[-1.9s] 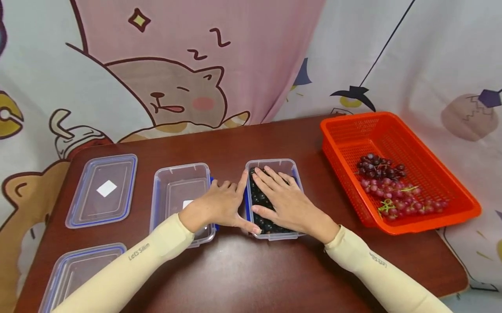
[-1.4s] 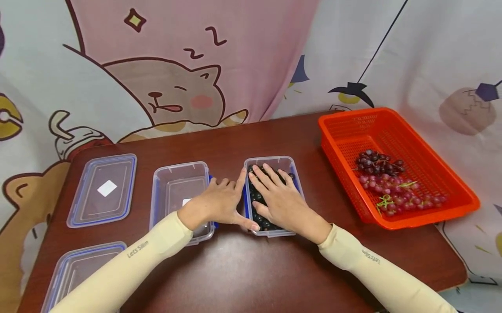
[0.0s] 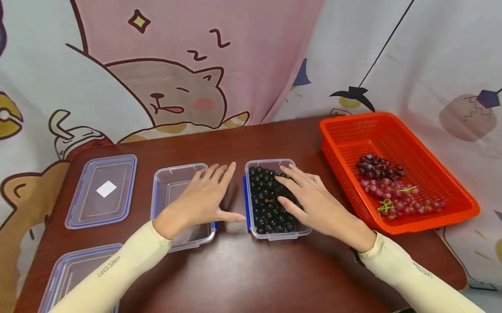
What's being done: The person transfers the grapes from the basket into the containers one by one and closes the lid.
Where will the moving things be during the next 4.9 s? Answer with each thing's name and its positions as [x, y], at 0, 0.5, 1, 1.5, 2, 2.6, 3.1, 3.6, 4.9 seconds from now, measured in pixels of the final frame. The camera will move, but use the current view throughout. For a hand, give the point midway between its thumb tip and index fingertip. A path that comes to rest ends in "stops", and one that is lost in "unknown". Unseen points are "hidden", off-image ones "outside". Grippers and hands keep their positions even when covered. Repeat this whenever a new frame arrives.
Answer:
dark purple-red grape bunch: [379, 168] [379, 168] [379, 168] [379, 168] [379, 168] [379, 168] [379, 168] [379, 168] [363, 174]
left hand: [245, 190] [227, 195] [214, 201] [204, 206] [193, 206] [178, 215] [176, 216] stops
right hand: [284, 191] [303, 181] [324, 170] [340, 159] [348, 151] [361, 153] [368, 155] [372, 157] [368, 174]

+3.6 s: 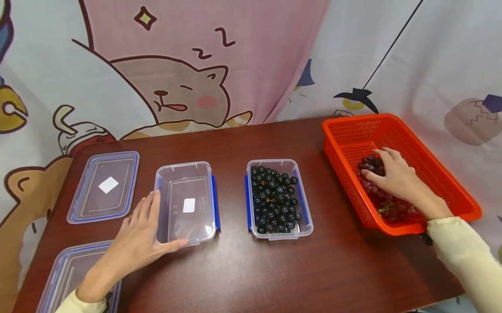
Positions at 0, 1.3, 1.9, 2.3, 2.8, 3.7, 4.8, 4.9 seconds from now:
dark purple-red grape bunch: [372, 166] [371, 175] [373, 174] [373, 175] [376, 172] [378, 159] [361, 158] [357, 158]
right hand: [375, 159] [370, 175] [369, 175] [370, 176] [374, 171] [378, 155] [364, 153] [361, 153]

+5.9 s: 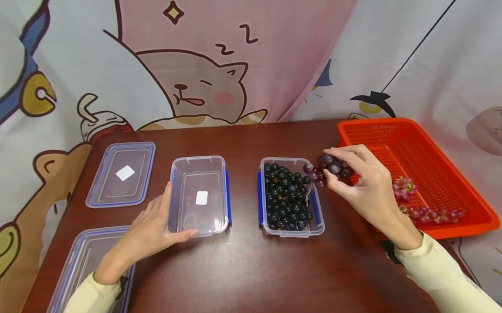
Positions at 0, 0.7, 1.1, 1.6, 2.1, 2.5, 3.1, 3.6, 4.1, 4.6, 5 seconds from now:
dark purple-red grape bunch: [329, 169] [298, 174] [282, 181] [265, 186] [243, 190] [225, 196] [203, 202] [191, 206] [193, 213] stops
right hand: [332, 162] [301, 169] [285, 176] [267, 179] [246, 184] [229, 189] [203, 195] [191, 201] [194, 209] [194, 212] [193, 213]

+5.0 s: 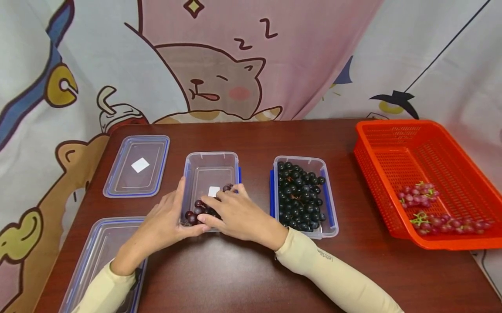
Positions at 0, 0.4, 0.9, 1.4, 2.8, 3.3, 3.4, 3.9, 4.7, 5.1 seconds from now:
dark purple-red grape bunch: [204, 210] [203, 211] [204, 210] [204, 210] [214, 208] stops
right hand: [206, 209] [209, 206] [214, 206] [215, 207] [256, 191] [280, 182] [284, 181] [310, 173] [342, 162] [359, 159]

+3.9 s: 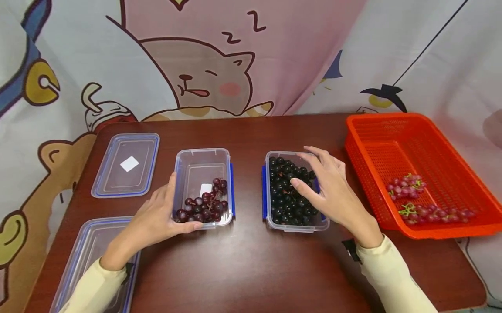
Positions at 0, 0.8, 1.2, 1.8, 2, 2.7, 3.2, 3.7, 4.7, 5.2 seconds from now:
right hand: [301, 169] [332, 156] [349, 153] [368, 153] [374, 153] [386, 155] [388, 159] [390, 164] [397, 186] unknown

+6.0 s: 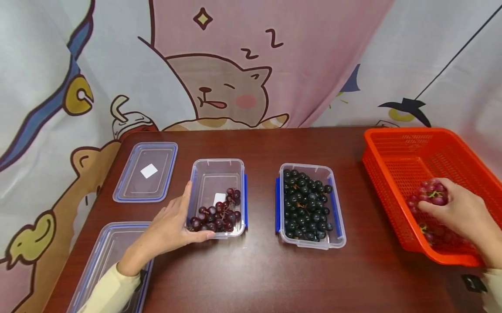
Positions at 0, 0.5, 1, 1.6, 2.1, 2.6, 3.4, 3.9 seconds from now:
pinkish-red grape bunch: [431, 195] [445, 186] [429, 185] [384, 185] [344, 187] [318, 188] [282, 186] [262, 189]
right hand: [434, 198] [445, 184] [431, 180] [382, 180] [342, 182] [319, 183] [280, 182] [262, 186]

